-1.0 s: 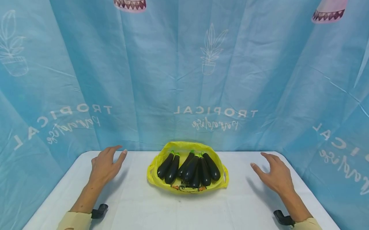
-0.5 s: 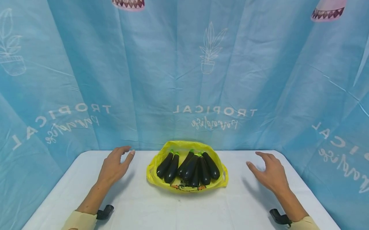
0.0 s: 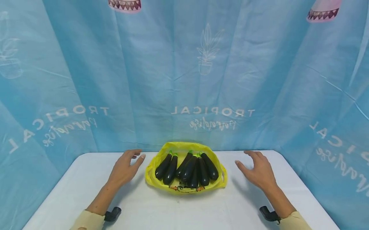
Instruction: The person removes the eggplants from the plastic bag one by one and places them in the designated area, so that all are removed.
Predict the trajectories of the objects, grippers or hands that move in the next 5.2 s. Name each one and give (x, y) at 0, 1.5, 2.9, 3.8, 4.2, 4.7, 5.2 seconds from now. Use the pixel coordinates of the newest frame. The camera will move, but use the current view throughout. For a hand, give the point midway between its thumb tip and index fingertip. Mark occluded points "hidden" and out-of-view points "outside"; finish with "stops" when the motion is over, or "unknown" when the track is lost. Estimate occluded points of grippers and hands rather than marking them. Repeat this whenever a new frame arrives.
dark purple eggplant: (189, 169) (189, 169) (187, 167) (190, 167) (192, 166) (194, 164) (201, 164)
left hand: (139, 153) (157, 153) (156, 157) stops
right hand: (237, 156) (199, 157) (183, 158) (184, 162) (187, 161) (189, 161) (196, 161)

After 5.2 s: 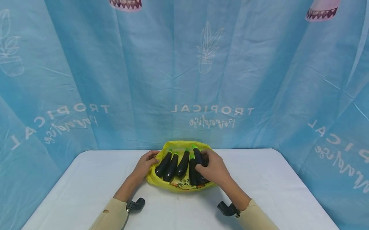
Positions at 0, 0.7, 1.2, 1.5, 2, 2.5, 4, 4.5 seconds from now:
dark purple eggplant: (200, 162) (207, 161) (216, 161) (221, 159) (227, 159) (230, 161) (231, 166) (231, 165)
right hand: (195, 159) (204, 158) (212, 157) (218, 154) (223, 154) (226, 157) (229, 163) (229, 161)

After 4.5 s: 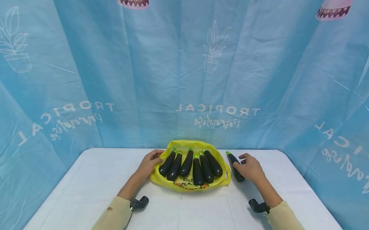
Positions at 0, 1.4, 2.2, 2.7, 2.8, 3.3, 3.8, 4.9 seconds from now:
right hand: (233, 161) (221, 159) (210, 162) (200, 166) (199, 167) (193, 169) (190, 170) (190, 168)

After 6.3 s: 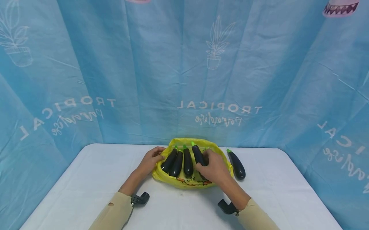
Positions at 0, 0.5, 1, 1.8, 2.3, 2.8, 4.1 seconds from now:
dark purple eggplant: (199, 158) (205, 158) (214, 157) (229, 159) (239, 157) (244, 157) (246, 161)
right hand: (196, 159) (202, 158) (211, 157) (227, 159) (235, 157) (240, 156) (244, 161)

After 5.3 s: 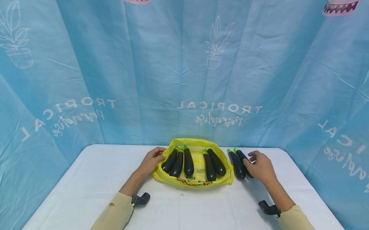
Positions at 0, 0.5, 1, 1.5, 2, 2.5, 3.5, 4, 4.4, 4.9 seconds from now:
dark purple eggplant: (209, 166) (209, 166) (209, 166) (209, 166) (209, 166) (205, 164) (202, 162) (204, 158) (207, 156) (215, 155)
right hand: (243, 158) (236, 156) (225, 157) (212, 160) (204, 161) (201, 166) (200, 164) (203, 161) (205, 160) (212, 158)

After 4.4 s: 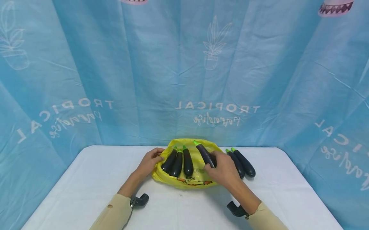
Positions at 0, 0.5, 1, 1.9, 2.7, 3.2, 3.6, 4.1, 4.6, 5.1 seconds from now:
dark purple eggplant: (206, 157) (213, 155) (225, 155) (242, 153) (252, 152) (253, 156) (253, 158) stops
right hand: (203, 160) (211, 158) (222, 157) (240, 155) (250, 154) (251, 157) (251, 159) (252, 162) (253, 161) (249, 156)

